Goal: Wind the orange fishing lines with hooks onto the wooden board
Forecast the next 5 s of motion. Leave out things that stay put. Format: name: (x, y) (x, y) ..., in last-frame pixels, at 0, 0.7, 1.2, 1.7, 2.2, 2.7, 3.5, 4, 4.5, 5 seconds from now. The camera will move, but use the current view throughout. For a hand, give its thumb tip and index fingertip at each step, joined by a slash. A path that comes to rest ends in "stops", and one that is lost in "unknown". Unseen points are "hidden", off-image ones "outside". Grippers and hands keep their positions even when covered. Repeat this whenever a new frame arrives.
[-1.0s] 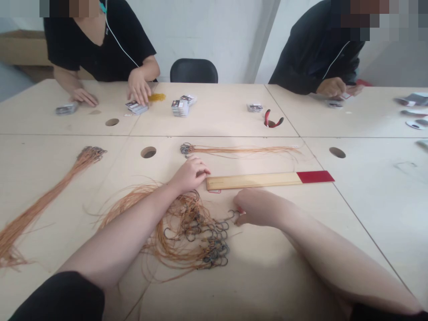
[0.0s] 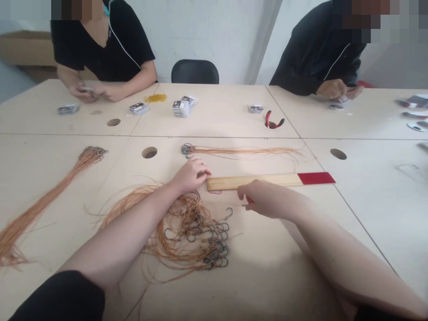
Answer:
orange fishing line with hook: (226, 209) (232, 198) (277, 183) (310, 161) (271, 182) (270, 180) (271, 179) stops
right hand: (251, 204)/(245, 202) (279, 192)/(270, 186) (336, 162)/(344, 156) (318, 137)/(320, 125) (227, 178)/(215, 168) (221, 179)/(220, 181) (215, 178)/(215, 182) (214, 180)/(215, 180) (216, 180)/(216, 182) (223, 178)/(223, 181)

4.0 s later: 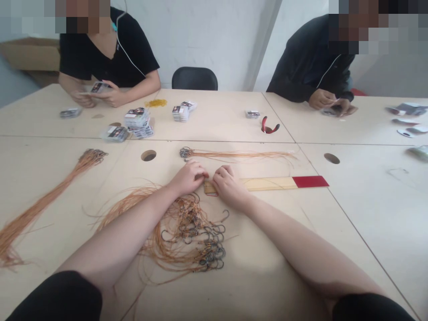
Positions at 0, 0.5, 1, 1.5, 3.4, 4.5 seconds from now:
left hand: (204, 176)/(209, 179) (204, 176)/(209, 179) (205, 180)/(211, 178) (215, 195)/(216, 182) (214, 193)/(214, 181) (207, 185)/(214, 178)
right hand: (211, 182)/(213, 183) (214, 183)/(214, 185) (220, 181)/(221, 184) (220, 182)/(220, 183) unknown

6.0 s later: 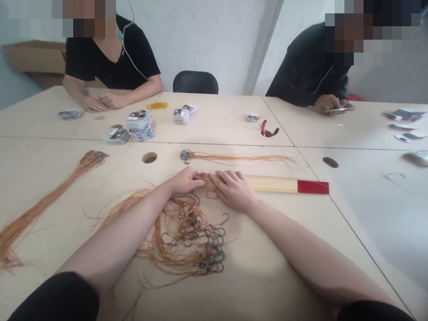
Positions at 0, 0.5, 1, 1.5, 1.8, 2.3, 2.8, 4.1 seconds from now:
orange fishing line with hook: (265, 183) (264, 184) (265, 184) (265, 184) (265, 183) (265, 182) (265, 182) (270, 189)
right hand: (217, 189)/(210, 175) (217, 189)/(211, 173) (217, 189)/(211, 173) (217, 189)/(211, 172) (217, 188)/(211, 173) (216, 189)/(211, 173) (214, 175)/(215, 178) (217, 182)/(221, 182)

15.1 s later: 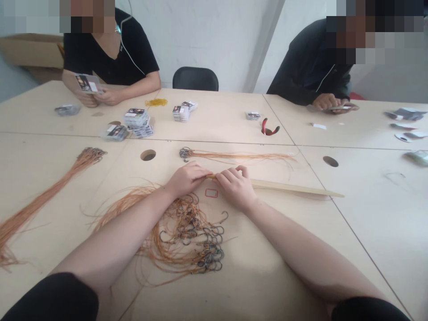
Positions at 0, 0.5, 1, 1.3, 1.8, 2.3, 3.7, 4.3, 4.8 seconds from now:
wooden board with red end: (271, 185) (271, 185) (271, 185) (271, 185) (271, 185) (268, 182) (285, 188) (283, 186) (269, 184)
orange fishing line with hook: (271, 187) (271, 187) (271, 187) (271, 187) (271, 187) (268, 182) (281, 187) (282, 184) (269, 183)
right hand: (216, 180)/(220, 181) (216, 181)/(219, 181) (216, 181)/(220, 182) (216, 181)/(219, 182) (216, 181)/(220, 182) (221, 179)/(217, 179) (221, 187)/(222, 187) (229, 183)/(224, 179) (218, 190)/(215, 178)

